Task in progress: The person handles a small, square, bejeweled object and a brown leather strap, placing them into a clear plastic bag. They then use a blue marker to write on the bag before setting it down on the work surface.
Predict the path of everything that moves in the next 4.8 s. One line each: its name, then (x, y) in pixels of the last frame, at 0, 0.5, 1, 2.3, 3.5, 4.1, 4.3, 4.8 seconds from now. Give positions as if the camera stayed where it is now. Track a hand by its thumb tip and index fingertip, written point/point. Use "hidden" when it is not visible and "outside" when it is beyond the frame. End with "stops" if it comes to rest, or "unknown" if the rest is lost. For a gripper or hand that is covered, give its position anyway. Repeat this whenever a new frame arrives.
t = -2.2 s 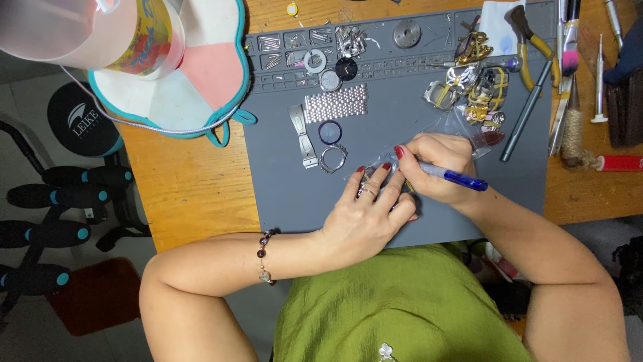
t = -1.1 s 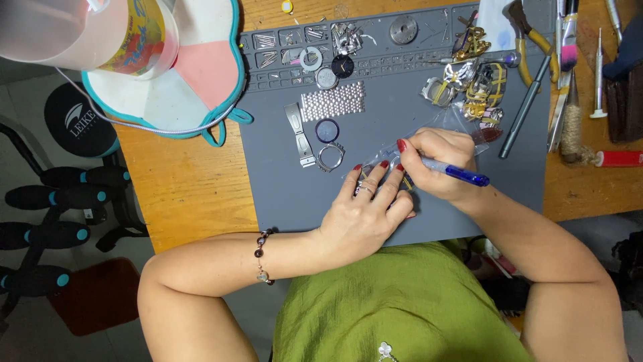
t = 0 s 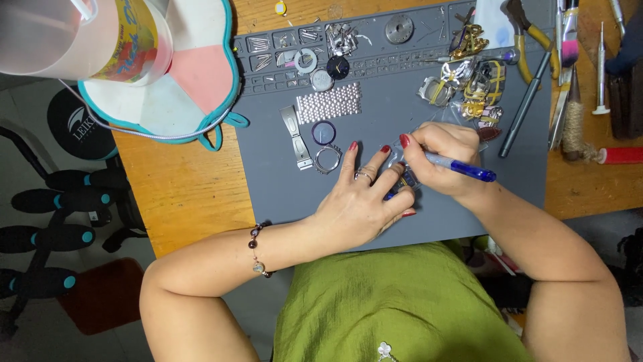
blue marker pen: (450, 164) (455, 162) (455, 158) (466, 153) (466, 150) (471, 149) stops
clear plastic bag with brown-strap watch: (404, 169) (407, 167) (407, 166) (419, 163) (420, 161) stops
right hand: (406, 130)/(412, 150) (410, 127)/(417, 150) (410, 124)/(418, 147) (424, 119)/(432, 143) (430, 114)/(436, 141) (432, 110)/(438, 137) stops

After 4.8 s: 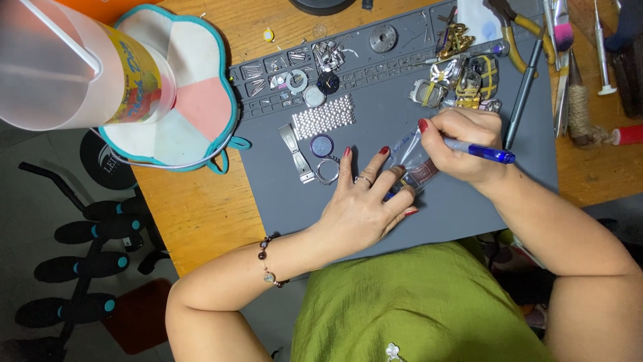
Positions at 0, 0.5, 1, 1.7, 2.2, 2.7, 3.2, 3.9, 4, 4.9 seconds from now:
blue marker pen: (467, 148) (468, 144) (473, 141) (545, 118) (490, 154) (485, 151) (485, 146) (490, 145) (490, 145) (525, 135)
clear plastic bag with brown-strap watch: (417, 161) (418, 160) (419, 160) (432, 151) (426, 150) (424, 148) (424, 148) (427, 145) stops
left hand: (416, 209)/(407, 195) (416, 209)/(406, 194) (417, 208)/(407, 195) (473, 213)/(443, 209) (459, 195)/(431, 185) (461, 194)/(432, 184) (459, 194)/(432, 184) (460, 192)/(434, 182) (460, 192)/(433, 182) (461, 198)/(435, 186)
right hand: (424, 113)/(435, 140) (427, 111)/(435, 137) (430, 109)/(438, 135) (490, 93)/(485, 104) (453, 126)/(456, 138) (450, 124)/(453, 140) (446, 120)/(451, 133) (453, 116)/(455, 131) (451, 117)/(454, 132) (491, 106)/(482, 123)

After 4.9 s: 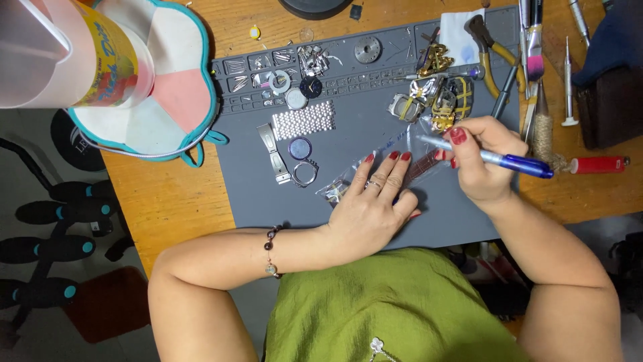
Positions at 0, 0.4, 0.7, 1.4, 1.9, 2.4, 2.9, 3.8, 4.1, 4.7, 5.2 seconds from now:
blue marker pen: (486, 156) (444, 190) (425, 199) (409, 203) (410, 200) (411, 199) (411, 198) (419, 193) (432, 186) (424, 189) (426, 187)
clear plastic bag with brown-strap watch: (399, 159) (394, 163) (390, 167) (386, 168) (387, 167) (387, 166) (387, 165) (386, 165) (388, 166) (393, 163) (392, 162)
left hand: (424, 210)/(401, 197) (395, 229)/(379, 214) (389, 229)/(376, 215) (384, 232)/(371, 218) (383, 232)/(370, 217) (383, 231)/(371, 217) (383, 230)/(371, 217) (382, 229)/(369, 216) (386, 231)/(372, 215) (390, 225)/(382, 210) (389, 223)/(381, 210)
right hand: (458, 126)/(450, 140) (406, 161)/(410, 173) (390, 171)/(393, 182) (377, 175)/(384, 189) (380, 172)/(386, 187) (380, 168)/(388, 186) (380, 169)/(387, 186) (386, 164)/(394, 183) (402, 154)/(406, 175) (392, 156)/(399, 174) (395, 154)/(401, 174)

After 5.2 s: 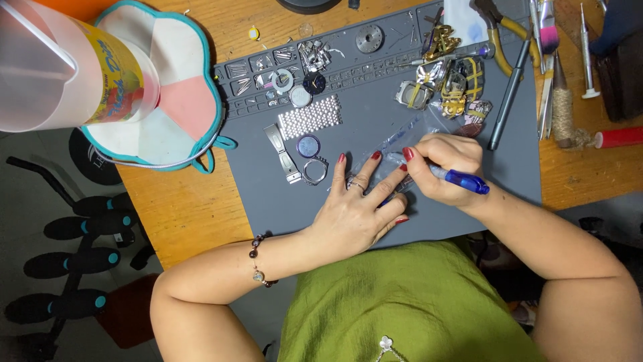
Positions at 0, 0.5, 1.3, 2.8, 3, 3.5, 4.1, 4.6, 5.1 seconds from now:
blue marker pen: (443, 174) (447, 173) (453, 170) (459, 162) (461, 160) (464, 157) (465, 156) (505, 150) (483, 152)
clear plastic bag with brown-strap watch: (406, 152) (407, 152) (411, 153) (414, 151) (415, 150) (415, 150) (415, 150) (424, 149) (424, 147)
left hand: (407, 214)/(398, 201) (407, 216)/(398, 202) (410, 214)/(401, 200) (410, 212)/(402, 198) (411, 213)/(402, 198) (410, 213)/(403, 198) (410, 212)/(402, 198) (418, 211)/(408, 198) (419, 208)/(410, 193)
right hand: (408, 143)/(416, 163) (411, 142)/(419, 164) (416, 138)/(423, 160) (425, 129)/(432, 152) (425, 129)/(432, 152) (430, 125)/(436, 147) (432, 123)/(435, 147) (452, 125)/(460, 136) (444, 121)/(451, 143)

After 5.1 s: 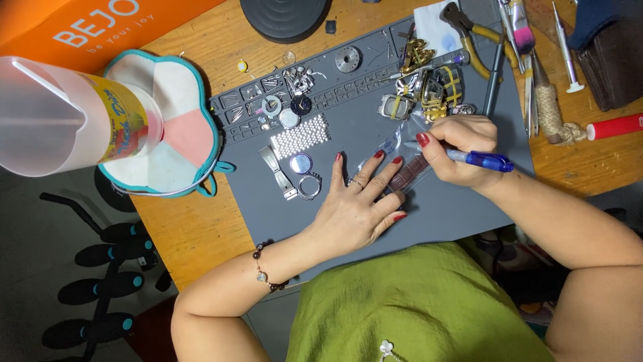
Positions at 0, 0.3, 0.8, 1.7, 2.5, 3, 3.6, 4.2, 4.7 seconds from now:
blue marker pen: (462, 156) (457, 159) (461, 157) (464, 145) (497, 117) (468, 122) (405, 163) (486, 90) (585, 0)
clear plastic bag with brown-strap watch: (402, 156) (403, 155) (404, 156) (405, 157) (416, 163) (411, 229) (411, 229) (433, 180) (416, 172)
blue marker cap: hidden hidden hidden hidden hidden (357, 160) (363, 187) (418, 88) hidden
left hand: (407, 215)/(399, 200) (407, 213)/(398, 199) (407, 213)/(399, 199) (405, 212)/(399, 199) (409, 217)/(399, 205) (365, 192)/(366, 174) (380, 215)/(391, 198) (393, 201)/(368, 166) (389, 206)/(356, 171)
right hand: (421, 129)/(432, 150) (416, 131)/(430, 149) (422, 128)/(433, 147) (430, 112)/(436, 133) (464, 102)/(452, 107) (426, 154)/(412, 153) (395, 199)/(393, 199) (479, 91)/(471, 91) (550, 14)/(550, 14)

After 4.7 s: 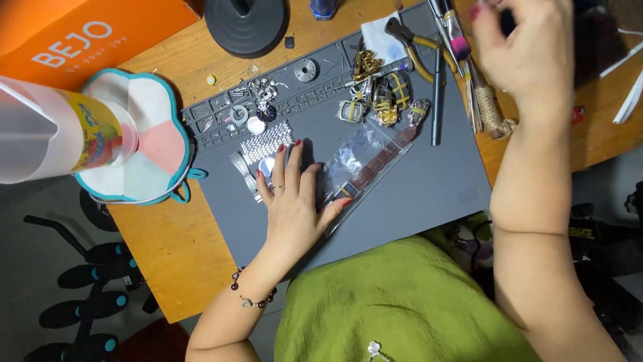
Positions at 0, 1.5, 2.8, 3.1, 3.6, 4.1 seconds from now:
blue marker pen: (502, 12) (466, 14) stops
clear plastic bag with brown-strap watch: (364, 165) (376, 187) (324, 161) (326, 162) (344, 174) (358, 184)
left hand: (348, 200)/(317, 169) (350, 216)/(358, 183) (276, 167)/(277, 149) (282, 175)/(289, 156) (304, 190)/(318, 177) (321, 202)/(336, 190)
right hand: (464, 23)/(464, 23) (404, 165)/(404, 129) (392, 157)/(371, 157) (372, 157)/(369, 144) (369, 164)/(363, 155) (364, 182)/(377, 173)

